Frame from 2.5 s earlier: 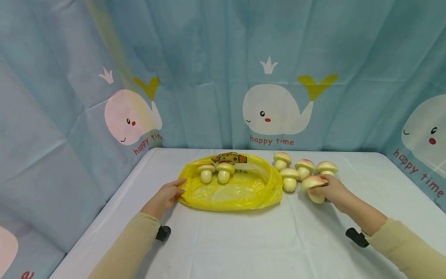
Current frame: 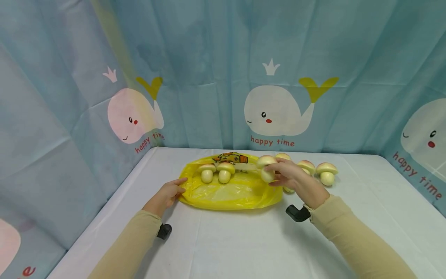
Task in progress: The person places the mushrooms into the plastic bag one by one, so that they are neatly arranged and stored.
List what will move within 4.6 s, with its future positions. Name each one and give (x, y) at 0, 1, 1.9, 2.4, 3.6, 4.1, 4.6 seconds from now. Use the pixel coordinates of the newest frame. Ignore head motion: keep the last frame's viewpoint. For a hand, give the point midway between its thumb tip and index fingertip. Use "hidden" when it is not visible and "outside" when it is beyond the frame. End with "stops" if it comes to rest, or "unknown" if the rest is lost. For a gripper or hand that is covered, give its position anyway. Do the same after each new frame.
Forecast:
cream toy mushroom with pink-tinted cap: (268, 168) (246, 173) stops
right hand: (262, 165) (243, 175) (242, 181) (243, 178) (246, 177) (248, 175) (252, 174)

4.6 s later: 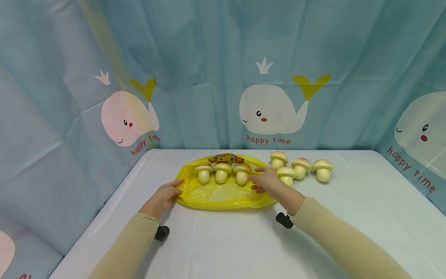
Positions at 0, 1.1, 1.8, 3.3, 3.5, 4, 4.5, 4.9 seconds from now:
cream toy mushroom: (286, 177) (286, 177) (285, 177) (287, 173) (286, 171) (283, 169) (277, 166) (271, 167)
right hand: (249, 173) (281, 169) (285, 173) (285, 169) (284, 167) (282, 165) (277, 161) (270, 163)

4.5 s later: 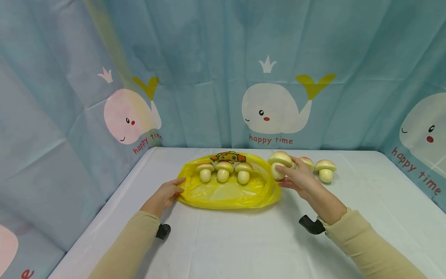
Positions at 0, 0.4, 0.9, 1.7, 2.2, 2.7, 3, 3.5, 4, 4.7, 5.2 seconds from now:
cream toy mushroom: (279, 166) (273, 167) (260, 171) (245, 176) (238, 178) (228, 181) (223, 182) (215, 183) (209, 184) (203, 188) (200, 188)
right hand: (280, 161) (272, 163) (260, 166) (244, 172) (234, 175) (226, 177) (221, 179) (212, 180) (206, 183) (199, 189) (197, 190)

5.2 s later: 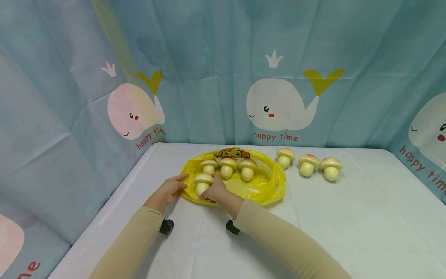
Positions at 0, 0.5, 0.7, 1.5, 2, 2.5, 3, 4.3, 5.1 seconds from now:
right hand: (201, 187) (199, 187) (199, 187) (212, 186) (226, 183) (243, 181) (257, 180) (297, 167) (318, 163)

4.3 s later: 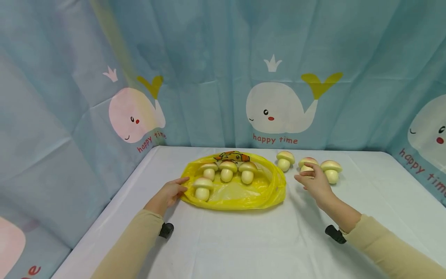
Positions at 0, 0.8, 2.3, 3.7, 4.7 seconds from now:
cream toy mushroom with pink-tinted cap: (331, 171) (331, 171) (329, 171) (326, 174) (316, 176)
right hand: (296, 170) (317, 165) (327, 165) (327, 167) (317, 170)

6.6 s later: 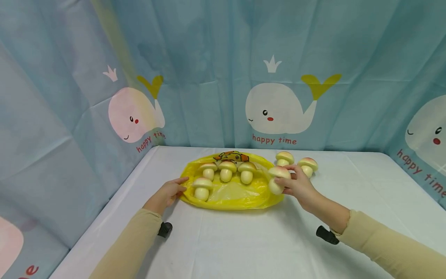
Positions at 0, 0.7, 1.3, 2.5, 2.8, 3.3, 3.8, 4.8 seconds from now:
cream toy mushroom with pink-tinted cap: (278, 180) (267, 182) (256, 182) (224, 193) stops
right hand: (275, 174) (264, 176) (253, 177) (219, 190) (218, 186) (219, 185) (222, 187) (249, 179)

